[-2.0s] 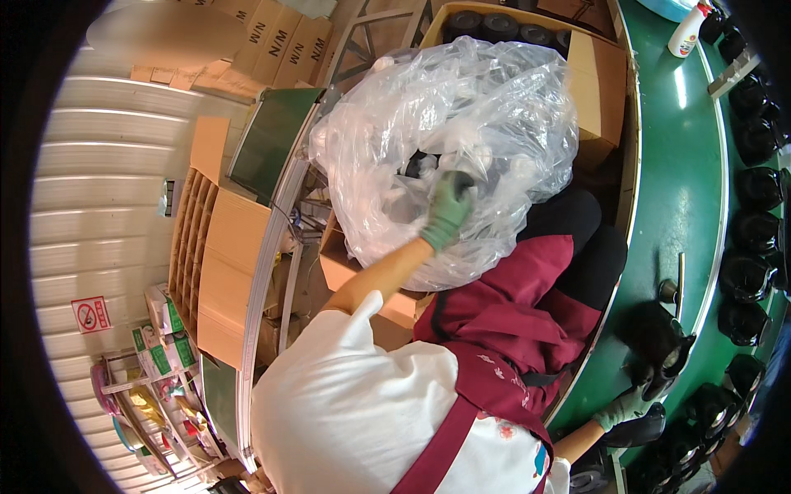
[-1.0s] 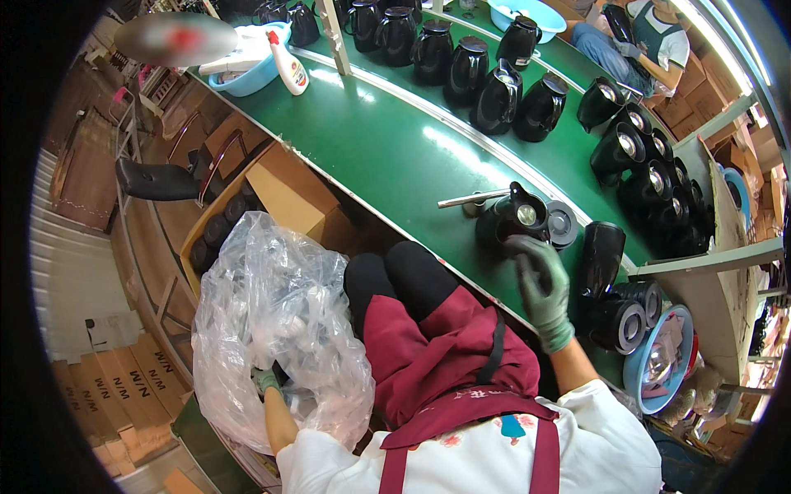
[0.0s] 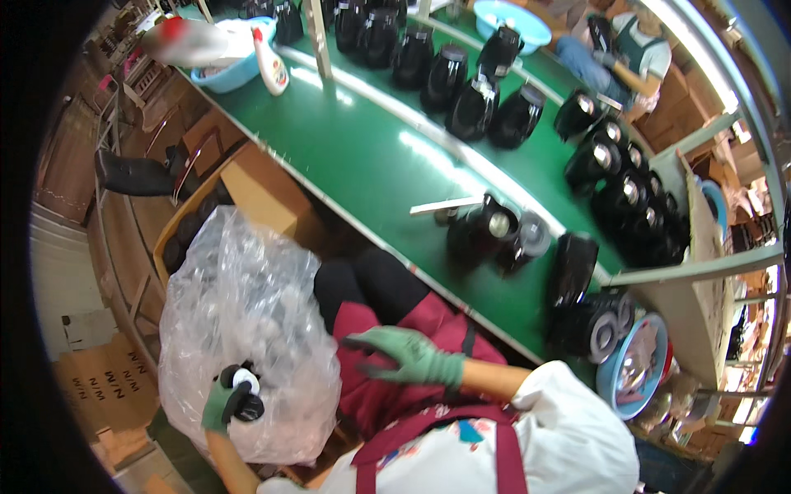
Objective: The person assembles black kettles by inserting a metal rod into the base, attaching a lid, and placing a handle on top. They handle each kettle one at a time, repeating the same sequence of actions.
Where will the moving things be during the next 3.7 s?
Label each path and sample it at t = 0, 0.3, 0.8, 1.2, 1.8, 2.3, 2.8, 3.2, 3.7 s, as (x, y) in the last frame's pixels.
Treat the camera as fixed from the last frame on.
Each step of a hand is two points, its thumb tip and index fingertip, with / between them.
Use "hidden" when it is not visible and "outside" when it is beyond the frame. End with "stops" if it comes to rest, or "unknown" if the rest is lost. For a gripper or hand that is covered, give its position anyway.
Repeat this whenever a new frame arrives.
black kettle: (482, 232) (482, 232) (482, 232) (482, 232) (494, 236) (498, 234) stops
black and white kettle lid: (243, 391) (359, 288) (500, 234) (504, 229) (512, 221) (513, 226) stops
left hand: (247, 381)/(239, 366) (341, 288)/(331, 262) (473, 88)/(484, 61) (458, 171)/(456, 132) (495, 262)/(483, 203) (496, 263)/(485, 201) (493, 261)/(483, 201) (490, 255)/(482, 205) (504, 263)/(484, 200)
right hand: (364, 376)/(347, 340) (377, 351)/(375, 276) (477, 246)/(499, 204) (490, 252)/(488, 199) (522, 241)/(496, 198) (527, 245)/(493, 207) (520, 231)/(509, 188) (526, 250)/(502, 196) (499, 247)/(511, 198)

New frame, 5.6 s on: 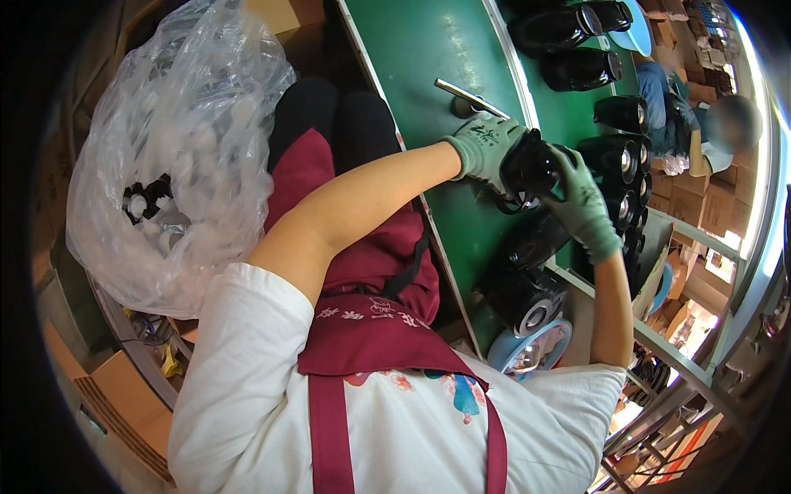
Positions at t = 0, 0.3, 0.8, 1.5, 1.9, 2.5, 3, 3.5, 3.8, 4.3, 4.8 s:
black kettle: (522, 167) (515, 167) (518, 164) (571, 159) (590, 120) (590, 111) stops
black and white kettle lid: (536, 167) (537, 165) (544, 163) (628, 177) (621, 126) (622, 120) stops
left hand: (506, 194)/(520, 139) (503, 195)/(518, 135) (500, 190)/(516, 131) (516, 117)/(512, 68) (560, 58)/(545, 13) (548, 54)/(544, 33) (548, 56)/(550, 24) (547, 55)/(546, 23) (544, 48)/(543, 27) (536, 46)/(538, 23) (621, 129)/(663, 146)
right hand: (545, 173)/(566, 138) (526, 178)/(554, 149) (514, 184)/(537, 129) (592, 163)/(615, 163) (598, 120)/(621, 127) (569, 29)/outside (587, 3)/(610, 7) (567, 11)/(582, 11) (556, 2)/(583, 13) outside/(581, 23) (618, 152)/(632, 155)

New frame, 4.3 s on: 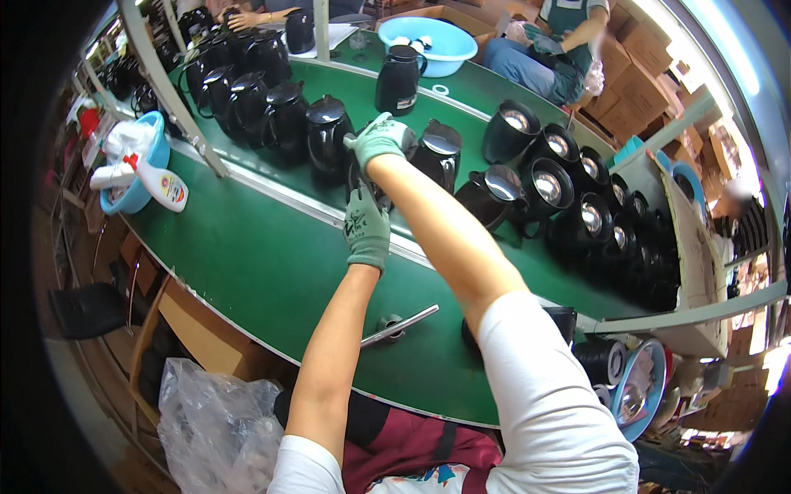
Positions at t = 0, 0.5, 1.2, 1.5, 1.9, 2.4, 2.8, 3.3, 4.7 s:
black kettle: (541, 194) (537, 194) (556, 273) (420, 458) (390, 448) (363, 452) (373, 486) (387, 482) (378, 474)
round black base cap: (501, 320) (501, 320) (501, 320) (501, 320) (495, 326) (487, 305) (440, 448) (444, 428) (433, 427)
left hand: (384, 203)/(363, 182) (448, 365)/(500, 351) (389, 414)/(394, 395) (409, 474)/(418, 452) (368, 467)/(379, 440) (339, 480)/(345, 450) (335, 486)/(341, 454) outside/(327, 477) outside/(338, 484)
right hand: (343, 139)/(389, 127) (541, 182)/(555, 164) (600, 312)/(607, 292) (492, 469)/(488, 463) (484, 372)/(487, 324) (482, 333)/(501, 295) outside/(419, 448) (450, 464)/(415, 420) (460, 480)/(411, 435)

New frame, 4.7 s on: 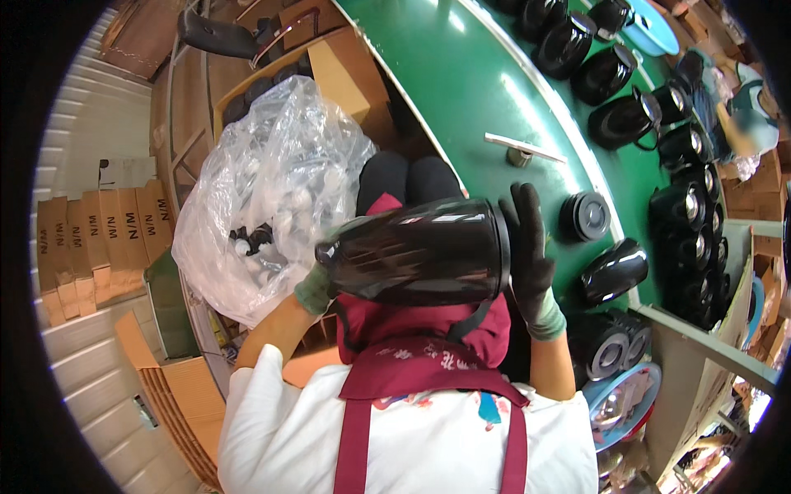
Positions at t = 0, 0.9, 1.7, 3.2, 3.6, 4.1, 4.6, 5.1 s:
black kettle: (418, 253) (419, 248) (526, 253) (443, 255) (429, 264) (423, 260) (412, 262) (409, 264)
round black base cap: (499, 247) (501, 244) hidden (422, 243) (420, 244) (418, 245) (409, 242) (401, 240)
metal T-handle wrench: (523, 149) (523, 149) (523, 149) (424, 220) (410, 221) (430, 216) (388, 212) (389, 214)
left hand: (371, 249)/(381, 228) (369, 235)/(380, 213) (466, 289)/(469, 261) (410, 213)/(413, 200) (418, 210)/(428, 193) (417, 164)/(387, 129) (391, 243)/(395, 236) (387, 222)/(384, 208)
right hand: (537, 249)/(516, 195) (502, 251)/(506, 194) (464, 271)/(459, 241) (434, 228)/(421, 192) (399, 248)/(390, 239) (417, 173)/(410, 154) (361, 179)/(364, 181) (385, 186)/(391, 187)

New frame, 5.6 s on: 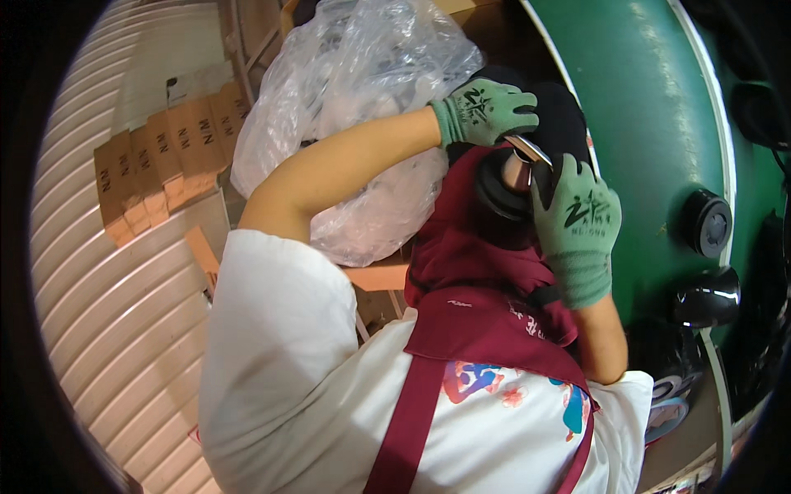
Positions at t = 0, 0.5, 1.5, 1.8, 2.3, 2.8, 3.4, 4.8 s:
black kettle: (507, 198) (507, 185) (770, 186) stops
metal T-handle wrench: (522, 151) (660, 121) (665, 134) stops
black kettle: (781, 258) (781, 258) (781, 258) (780, 249) (740, 261) (565, 256) (501, 205) (531, 264)
round black base cap: (713, 226) (713, 226) (713, 226) (713, 226) (713, 226) (713, 226) (706, 220) (611, 333)
left hand: (502, 137)/(535, 126) (510, 216)/(519, 166) (608, 192)/(606, 186) (582, 217)/(585, 209) (606, 202)/(629, 182) (523, 219)/(552, 196) (468, 183)/(498, 161) (483, 192)/(527, 184)
right hand: (538, 171)/(559, 174) (655, 151)/(662, 146) (771, 206)/(780, 220) (771, 239)/(789, 238) (711, 321)/(741, 320) (574, 353)/(601, 339) (678, 197)/(718, 189) (567, 377)/(655, 278)

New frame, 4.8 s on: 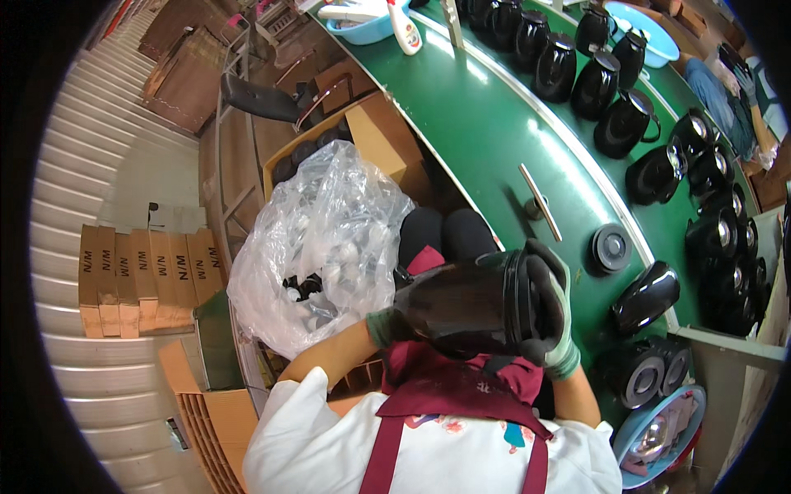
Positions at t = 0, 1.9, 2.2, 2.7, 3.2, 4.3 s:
black kettle: (463, 304) (467, 282) (460, 292) (473, 276) (461, 299) (455, 296)
round black base cap: (526, 305) (543, 277) (543, 293) (556, 254) (547, 285) (529, 279)
left hand: (426, 283)/(456, 273) (420, 278)/(436, 267) (442, 291)/(454, 283) (420, 270)/(434, 253) (435, 292)/(441, 262) (422, 300)/(429, 274)
right hand: (514, 352)/(533, 256) (548, 266)/(538, 234) (515, 315)/(532, 256) (535, 278)/(543, 233) (541, 304)/(544, 239) (537, 278)/(520, 241)

